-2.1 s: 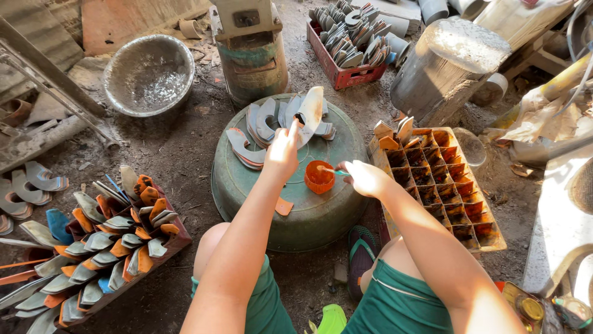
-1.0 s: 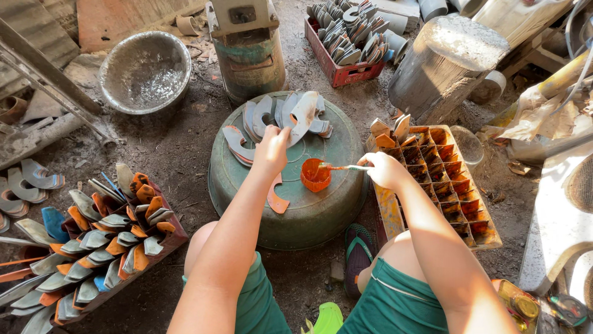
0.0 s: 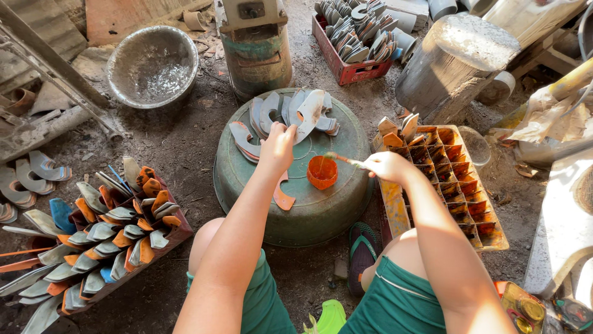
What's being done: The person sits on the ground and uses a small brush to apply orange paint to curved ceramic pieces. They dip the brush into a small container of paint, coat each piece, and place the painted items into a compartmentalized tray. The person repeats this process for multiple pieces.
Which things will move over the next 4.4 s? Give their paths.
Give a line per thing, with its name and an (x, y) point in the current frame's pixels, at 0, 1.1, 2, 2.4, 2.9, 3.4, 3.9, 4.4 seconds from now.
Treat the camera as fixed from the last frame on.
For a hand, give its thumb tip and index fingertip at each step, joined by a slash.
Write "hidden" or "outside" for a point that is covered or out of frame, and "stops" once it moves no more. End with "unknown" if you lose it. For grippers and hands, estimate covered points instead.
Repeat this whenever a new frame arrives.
paint-stained toothbrush: (348, 161) (345, 164) (341, 147) (339, 147) (351, 130) (348, 132) (342, 141) (346, 129)
curved flat gray piece: (310, 113) (309, 117) (320, 129) (322, 132) (327, 130) stops
left hand: (288, 145)/(294, 130) (286, 148)/(293, 133) (296, 153)/(304, 139) (292, 155)/(303, 142) stops
right hand: (364, 163)/(361, 168) (359, 162)/(361, 169) (355, 159)/(354, 150) (359, 152)/(360, 150) (359, 143)/(360, 137) (359, 142)/(360, 135) (358, 150)/(356, 142) (358, 142)/(357, 134)

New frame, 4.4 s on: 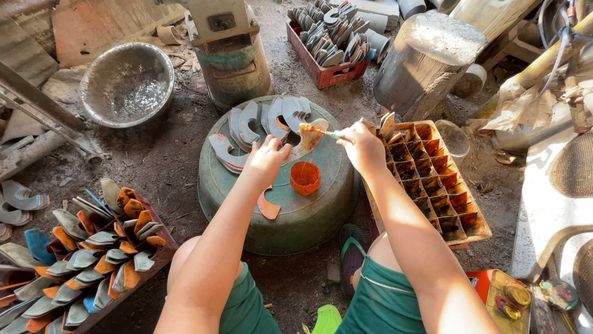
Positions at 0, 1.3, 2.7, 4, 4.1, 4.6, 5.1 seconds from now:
curved flat gray piece: (309, 139) (308, 132) (305, 137) (296, 127) (300, 127) (300, 126) (315, 141)
left hand: (273, 164)/(287, 147) (278, 159)/(288, 141) (272, 160)/(281, 145) (288, 163)/(284, 142) (291, 163)/(287, 142) (289, 164)/(287, 140) (293, 173)/(298, 152)
right hand: (337, 144)/(336, 137) (340, 137)/(342, 131) (337, 146)/(335, 136) (333, 144)/(334, 139) (337, 140)/(339, 133) (338, 138)/(340, 132) (348, 137)/(348, 129)

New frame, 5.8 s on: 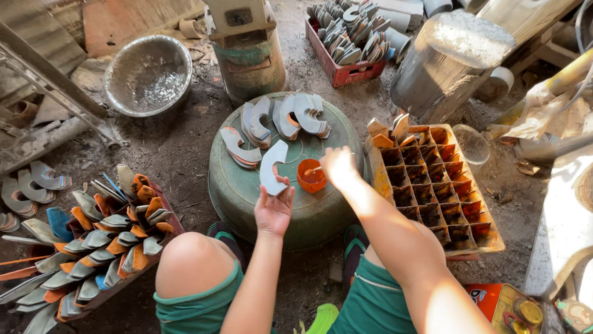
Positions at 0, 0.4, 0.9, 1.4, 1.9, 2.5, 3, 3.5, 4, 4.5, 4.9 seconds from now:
paint-stained toothbrush: (321, 168) (323, 167) (334, 151) (320, 151) (333, 138) (326, 139) (316, 169) (327, 167) (339, 147) (318, 151) (319, 141)
curved flat gray piece: (269, 167) (273, 165) (278, 166) (283, 159) (281, 156) (280, 155) (270, 156) (269, 160) (279, 160) (282, 159) (284, 158)
left hand: (260, 185)/(273, 173) (264, 187)/(278, 175) (267, 185)/(282, 173) (272, 183)/(289, 169) (268, 178)/(285, 164) (266, 181)/(283, 166) (263, 183)/(274, 168) (264, 184)/(274, 170) (271, 183)/(285, 169) stops
right hand: (328, 165)/(327, 165) (332, 168)/(333, 166) (349, 162)/(345, 158) (330, 159)/(333, 153) (342, 148)/(342, 143) (334, 152)/(336, 144) (326, 164)/(329, 166) (339, 167)/(341, 166) (355, 158)/(351, 155) (328, 163)/(330, 156) (324, 157)/(327, 152)

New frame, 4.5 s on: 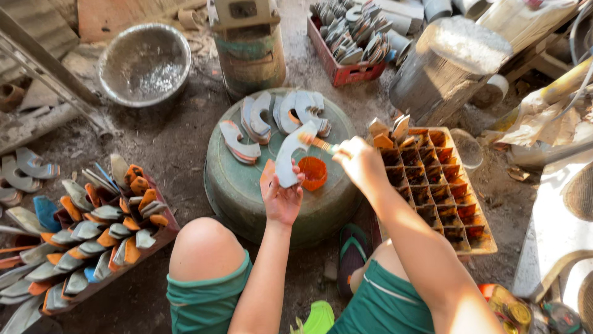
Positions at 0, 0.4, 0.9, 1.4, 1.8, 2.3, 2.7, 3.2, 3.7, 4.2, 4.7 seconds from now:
paint-stained toothbrush: (324, 146) (325, 136) (303, 153) (312, 147) (320, 140) (314, 145) (333, 136) (334, 148) (340, 124) (335, 131) (309, 149)
curved flat gray piece: (287, 152) (289, 151) (287, 144) (277, 141) (279, 142) (286, 147) (284, 147) (282, 144) (281, 144) (284, 146) (286, 147)
left hand: (272, 175)/(290, 161) (274, 173)/(292, 160) (274, 170)/(290, 156) (264, 166)/(282, 151) (264, 169)/(283, 153) (271, 171)/(290, 156) (268, 170)/(288, 156) (267, 170)/(284, 154) (265, 172)/(282, 155) (265, 172)/(284, 156) (270, 171)/(288, 157)
right hand: (334, 158)/(337, 152) (330, 152)/(333, 147) (324, 161)/(321, 157) (326, 158)/(327, 152) (336, 151)/(337, 146) (322, 155)/(325, 149) (340, 146)/(344, 140) (343, 155)/(341, 153) (353, 141)/(349, 134) (347, 145)/(350, 138) (327, 155)/(327, 148)

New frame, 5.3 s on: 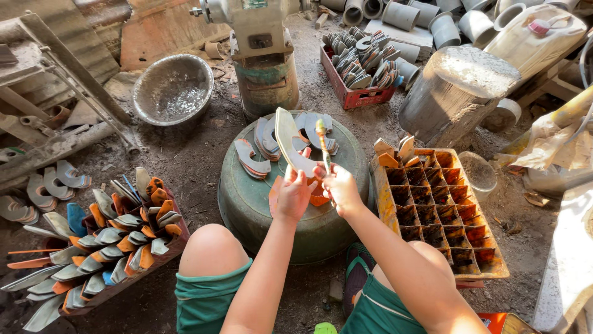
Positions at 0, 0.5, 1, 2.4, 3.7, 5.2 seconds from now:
paint-stained toothbrush: (325, 151) (364, 125) (352, 131) (340, 180) (345, 183) (339, 165)
curved flat gray piece: (286, 145) (320, 122) (322, 162) (315, 150) stops
left hand: (303, 172)/(301, 153) (312, 168)/(291, 155) (299, 168)/(317, 140) (296, 165)/(296, 162) stops
right hand: (318, 169)/(316, 166) (348, 146)/(350, 149) (348, 154)/(348, 155) (355, 187)/(362, 184) (359, 189)/(358, 188) (350, 178)/(349, 170)

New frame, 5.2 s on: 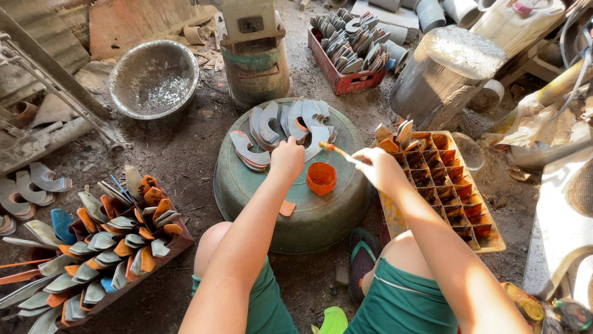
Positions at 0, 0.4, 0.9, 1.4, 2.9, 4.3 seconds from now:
paint-stained toothbrush: (344, 154) (338, 153) (341, 148) (347, 145) (348, 138) (335, 137)
curved flat gray piece: (317, 143) (316, 141) (321, 143) (324, 151) (311, 151) (306, 149)
left hand: (297, 160)/(297, 157) (300, 162)/(298, 151) (300, 164)/(302, 154) (297, 167)/(303, 155) (300, 155)/(316, 153) (300, 160)/(312, 155)
right hand: (355, 166)/(353, 159) (353, 164)/(349, 157) (355, 160)/(350, 154) (362, 156)/(357, 149) (357, 151)/(351, 139) (344, 151)/(342, 141)

